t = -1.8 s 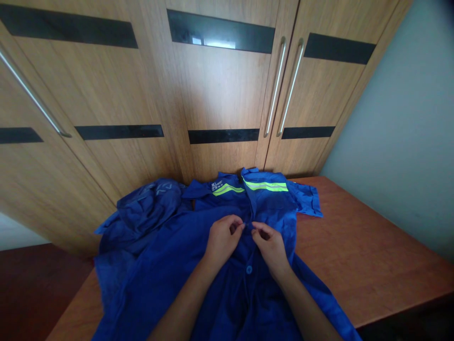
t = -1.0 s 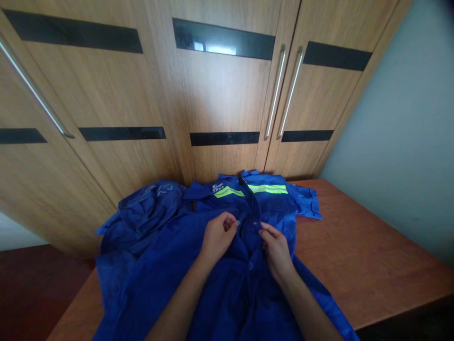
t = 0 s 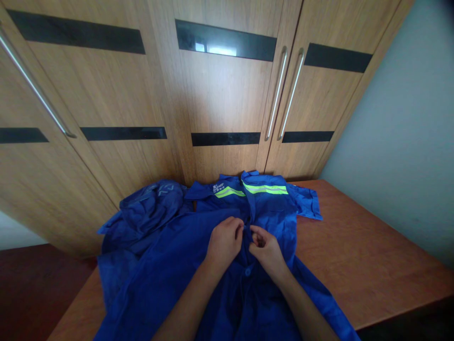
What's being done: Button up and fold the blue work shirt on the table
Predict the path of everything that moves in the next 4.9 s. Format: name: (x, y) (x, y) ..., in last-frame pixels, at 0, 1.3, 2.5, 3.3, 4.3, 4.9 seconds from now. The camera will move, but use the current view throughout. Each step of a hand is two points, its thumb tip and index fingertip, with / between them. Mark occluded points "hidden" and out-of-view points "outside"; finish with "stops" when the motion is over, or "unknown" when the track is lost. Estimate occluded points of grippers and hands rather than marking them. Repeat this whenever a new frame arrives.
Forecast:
left hand: (239, 229)/(244, 231) (246, 228)/(248, 231) (246, 228)/(247, 231) (245, 233)/(247, 228) (247, 220)/(250, 214) (233, 219)/(237, 218)
right hand: (251, 245)/(246, 230) (249, 235)/(248, 233) (250, 233)/(248, 235) (256, 232)/(255, 226) (263, 219)/(259, 220) (251, 212)/(249, 213)

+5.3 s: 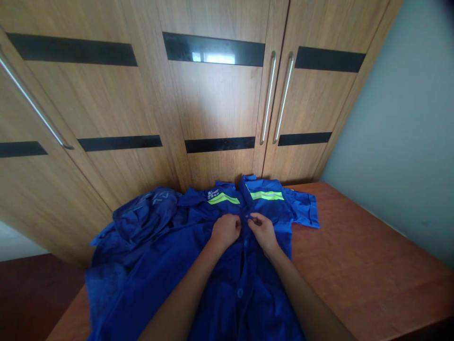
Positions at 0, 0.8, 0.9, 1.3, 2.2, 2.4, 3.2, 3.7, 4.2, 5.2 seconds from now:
left hand: (239, 226)/(241, 228) (241, 216)/(241, 218) (239, 217)/(241, 218) (238, 219)/(241, 220) (242, 219)/(244, 220) (242, 219)/(244, 219) (247, 226)/(252, 225) (238, 205)/(244, 203) (239, 211)/(238, 210) (230, 208)/(231, 208)
right hand: (248, 219)/(248, 218) (244, 223)/(242, 219) (244, 222)/(242, 219) (243, 224)/(243, 219) (245, 224)/(243, 221) (247, 219)/(245, 222) (254, 213)/(252, 212) (251, 209)/(247, 205) (249, 207)/(249, 205) (242, 207)/(240, 204)

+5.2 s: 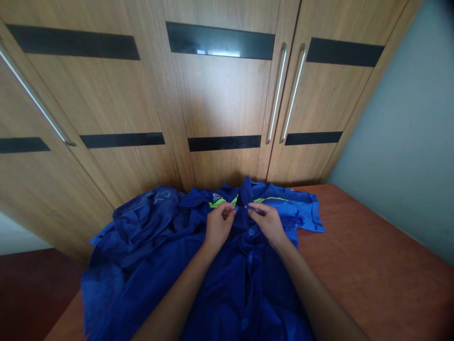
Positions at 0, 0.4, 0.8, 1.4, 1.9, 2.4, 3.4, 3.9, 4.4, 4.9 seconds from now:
left hand: (234, 210)/(236, 210) (235, 214)/(236, 211) (234, 216)/(238, 214) (236, 215)/(239, 216) (237, 216)/(237, 217) (235, 219)/(237, 219) (234, 219)/(235, 214) (237, 226)/(242, 217) (238, 226)/(241, 222) (236, 222)/(237, 222)
right hand: (247, 210)/(245, 206) (244, 215)/(240, 212) (241, 218)/(239, 214) (235, 232)/(232, 213) (232, 235)/(234, 208) (232, 238)/(233, 207) (240, 222)/(238, 214) (238, 228)/(238, 218) (246, 223)/(241, 220) (242, 219)/(246, 228)

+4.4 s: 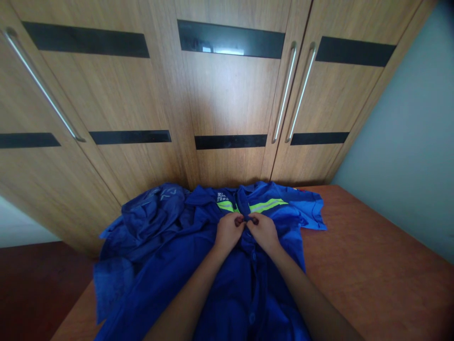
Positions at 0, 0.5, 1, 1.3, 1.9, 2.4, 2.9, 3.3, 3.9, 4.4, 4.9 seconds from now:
left hand: (242, 224)/(246, 220) (241, 219)/(242, 220) (237, 217)/(242, 215) (239, 220)/(244, 217) (239, 218)/(244, 216) (239, 217)/(244, 216) (238, 216)/(241, 213) (242, 217)/(242, 216) stops
right hand: (250, 222)/(246, 218) (247, 217)/(251, 226) (251, 212)/(251, 208) (245, 216)/(245, 213) (247, 216)/(244, 216) (246, 215)/(245, 217) (244, 217)/(239, 216) (245, 217)/(242, 215) (249, 216)/(243, 213) (248, 219)/(241, 215) (249, 215)/(247, 212)

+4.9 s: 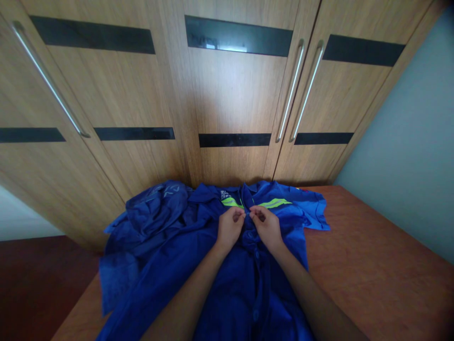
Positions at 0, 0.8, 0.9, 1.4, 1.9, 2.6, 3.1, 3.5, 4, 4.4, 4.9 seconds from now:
left hand: (245, 215)/(246, 214) (246, 224)/(250, 218) (247, 223)/(250, 219) (240, 196)/(244, 193) (251, 196)/(249, 195) (240, 190)/(242, 189) (248, 198)/(251, 198) stops
right hand: (252, 213)/(250, 210) (247, 196)/(251, 200) (252, 194)/(256, 199) (274, 192)/(274, 200) (276, 192)/(276, 199) (267, 195)/(268, 197) (256, 200)/(253, 199) (255, 201)/(251, 199) (254, 200)/(253, 197) (252, 201)/(254, 197) (251, 205)/(250, 199)

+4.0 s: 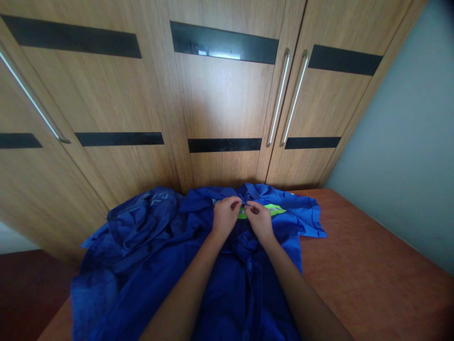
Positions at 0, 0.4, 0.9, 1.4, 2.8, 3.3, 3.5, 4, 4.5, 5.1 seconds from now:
blue work shirt with reflective stripe: (240, 271) (242, 273) (241, 272) (241, 274) (241, 274) (242, 271) (240, 272) (241, 268) (238, 265) (233, 281)
left hand: (240, 205)/(243, 204) (239, 206)/(244, 205) (241, 205)/(241, 206) (242, 209)/(244, 207) (242, 209)/(240, 210) (244, 194)/(243, 186) (241, 190)/(241, 185) (223, 185)/(222, 184) (206, 188)/(207, 188) (190, 222)/(197, 214)
right hand: (245, 207)/(244, 204) (244, 208)/(245, 204) (242, 212)/(242, 206) (247, 209)/(246, 208) (249, 214)/(248, 208) (250, 193)/(248, 190) (239, 203)/(235, 200) (257, 190)/(253, 192) (272, 187)/(271, 186) (285, 219)/(276, 207)

